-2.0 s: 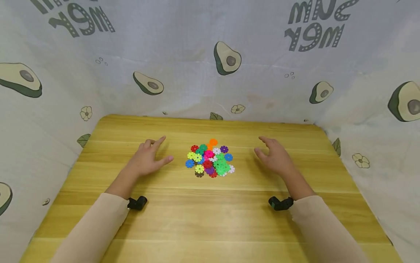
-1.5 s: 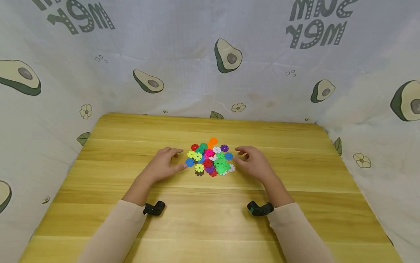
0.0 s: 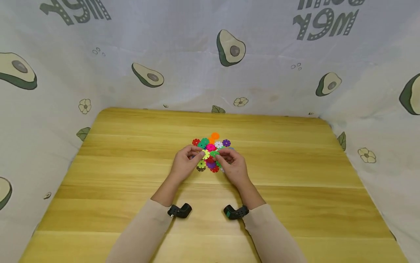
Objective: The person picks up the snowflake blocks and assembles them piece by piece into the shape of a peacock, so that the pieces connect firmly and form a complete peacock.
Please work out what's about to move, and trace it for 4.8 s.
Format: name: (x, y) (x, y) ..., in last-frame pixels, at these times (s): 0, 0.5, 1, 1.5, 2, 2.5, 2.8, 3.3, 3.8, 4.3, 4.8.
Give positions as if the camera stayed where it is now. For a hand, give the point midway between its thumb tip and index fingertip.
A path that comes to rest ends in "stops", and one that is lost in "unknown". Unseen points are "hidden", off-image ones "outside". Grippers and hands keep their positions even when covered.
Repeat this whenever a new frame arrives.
light green snowflake block: (214, 153) (214, 155) (208, 148) (208, 149) (209, 150) (210, 152) (209, 153) (202, 148) hidden hidden hidden
red snowflake block: (210, 160) (210, 160) (210, 160) (214, 153) (214, 154) (215, 156) (214, 156) (210, 149) hidden hidden hidden

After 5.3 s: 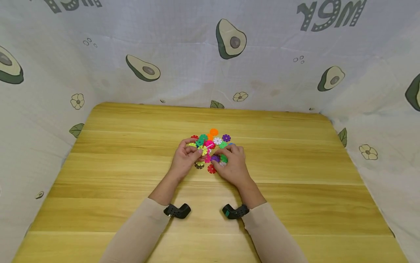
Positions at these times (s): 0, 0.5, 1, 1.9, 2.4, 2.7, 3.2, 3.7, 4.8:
light green snowflake block: (223, 145) (223, 145) (223, 145) (223, 145) (223, 145) (223, 145) (222, 148) (219, 149) (213, 152)
right hand: (221, 158) (224, 153) (223, 153) (221, 153) (221, 152) (234, 148) (230, 150) (230, 150) (221, 154)

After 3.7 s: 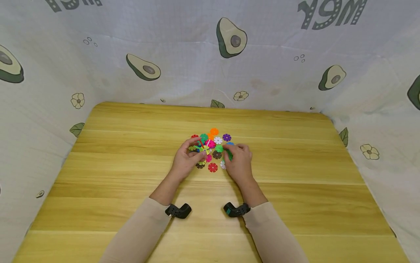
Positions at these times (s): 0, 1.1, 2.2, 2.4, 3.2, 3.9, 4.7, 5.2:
yellow snowflake block: (206, 151) (206, 150) (207, 152) (202, 148) (191, 143) hidden hidden hidden
light green snowflake block: (198, 148) (197, 149) (199, 152) (194, 148) (183, 141) (201, 150) stops
red snowflake block: hidden hidden hidden hidden (188, 136) (205, 148) stops
white snowflake block: (207, 144) (205, 143) (208, 144) (205, 140) (196, 137) (212, 151) stops
light green snowflake block: (219, 148) (214, 151) (214, 154) (210, 151) (199, 147) (210, 162) stops
yellow snowflake block: (200, 163) (200, 163) (200, 163) (200, 163) (210, 154) (220, 146) (219, 148) (217, 149)
left hand: (210, 146) (210, 146) (212, 148) (209, 144) (197, 136) (215, 149) stops
right hand: (231, 149) (222, 153) (220, 154) (219, 154) (217, 155) (230, 144) (229, 146) (227, 147)

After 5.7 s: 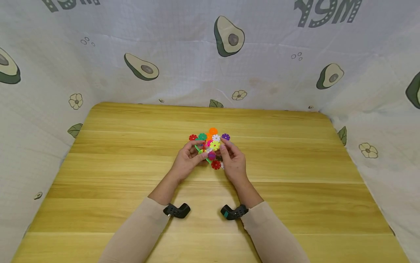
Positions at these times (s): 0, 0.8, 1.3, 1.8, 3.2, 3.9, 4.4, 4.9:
light green snowflake block: (198, 149) (190, 150) stops
red snowflake block: (203, 147) (197, 147) (193, 146) stops
white snowflake block: (209, 150) (201, 144) (198, 146) (202, 147) hidden (203, 147) (198, 144) (199, 145)
purple snowflake block: (211, 156) (205, 146) (204, 148) (206, 149) (206, 151) hidden hidden (205, 147)
light green snowflake block: (208, 161) (205, 153) (205, 154) (208, 155) (207, 157) (209, 156) (207, 152) (208, 151)
yellow snowflake block: (215, 145) (203, 138) (199, 139) (202, 142) (204, 142) (204, 140) (199, 137) (199, 138)
pink snowflake block: (209, 156) (209, 156) (215, 151) (215, 145) (212, 148) (213, 147) (209, 142) (210, 142)
right hand: (228, 143) (218, 155) (221, 152) (225, 147) (221, 149) (224, 146) (227, 154) (226, 150)

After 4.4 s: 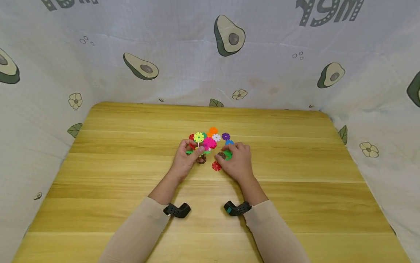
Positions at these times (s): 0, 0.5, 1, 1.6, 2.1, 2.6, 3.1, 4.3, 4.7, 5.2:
light green snowflake block: (189, 152) (191, 153) (191, 153) (191, 154) (191, 155) (191, 150) (192, 145) (202, 148) stops
white snowflake block: (198, 144) (199, 145) (199, 145) (198, 145) (198, 145) hidden hidden (208, 157) stops
light green snowflake block: (207, 152) (208, 151) (208, 151) (208, 152) (208, 153) (207, 155) (201, 157) hidden hidden (197, 162)
yellow snowflake block: (199, 137) (199, 138) (198, 139) (198, 139) (198, 139) (204, 138) (208, 141) (214, 159) (215, 162) (213, 156)
pink snowflake block: (209, 143) (209, 143) (209, 143) (208, 143) (209, 144) (212, 145) (210, 153) (208, 169) (207, 171) (207, 166)
brown snowflake block: (222, 155) (223, 152) (216, 149) (215, 152) (215, 153) (215, 155) (206, 162) hidden hidden hidden
blue snowflake block: (229, 142) (229, 142) (229, 142) (229, 142) (229, 142) (230, 143) (228, 146) (214, 148) (213, 151) (210, 145)
left hand: (208, 147) (209, 149) (209, 146) (210, 147) (209, 147) (207, 145) (207, 142) (212, 147) (216, 154) (211, 148)
right hand: (227, 154) (226, 150) (225, 149) (224, 151) (224, 151) (238, 143) (236, 146) (226, 149) (225, 152) (229, 154)

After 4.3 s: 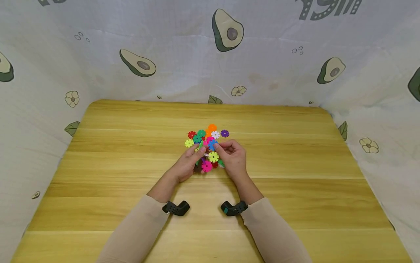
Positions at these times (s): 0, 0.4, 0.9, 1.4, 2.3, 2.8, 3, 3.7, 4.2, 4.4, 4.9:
light green snowflake block: (201, 145) (200, 145) (199, 144) (203, 146) (212, 153) (211, 155) hidden hidden hidden (200, 145) hidden
white snowflake block: (207, 155) (206, 154) (205, 153) (209, 155) (212, 165) (212, 167) (212, 167) (207, 159) (207, 160) (207, 155) hidden
yellow snowflake block: (213, 156) (214, 159) (212, 154) (215, 157) (218, 168) (218, 170) (218, 170) (214, 161) (213, 162) (214, 155) (209, 141)
pink snowflake block: (207, 167) (206, 169) (206, 164) (208, 165) (209, 175) (208, 176) (208, 177) (207, 169) (206, 170) (208, 166) (207, 152)
blue snowflake block: (213, 145) (212, 148) (208, 143) (214, 145) (221, 156) (221, 159) (220, 159) (215, 149) (214, 149) (211, 144) (201, 133)
light green snowflake block: (223, 159) (223, 159) (223, 159) (225, 156) (217, 146) (214, 149) (212, 149) (204, 141) (205, 143) (201, 138) (189, 132)
left hand: (211, 145) (215, 152) (210, 145) (215, 149) (223, 159) (221, 162) (220, 161) (212, 148) (211, 149) (213, 146) (204, 138)
right hand: (225, 147) (224, 150) (228, 152) (232, 152) (228, 142) (224, 146) (223, 147) (219, 148) (218, 146) (225, 140) (220, 162)

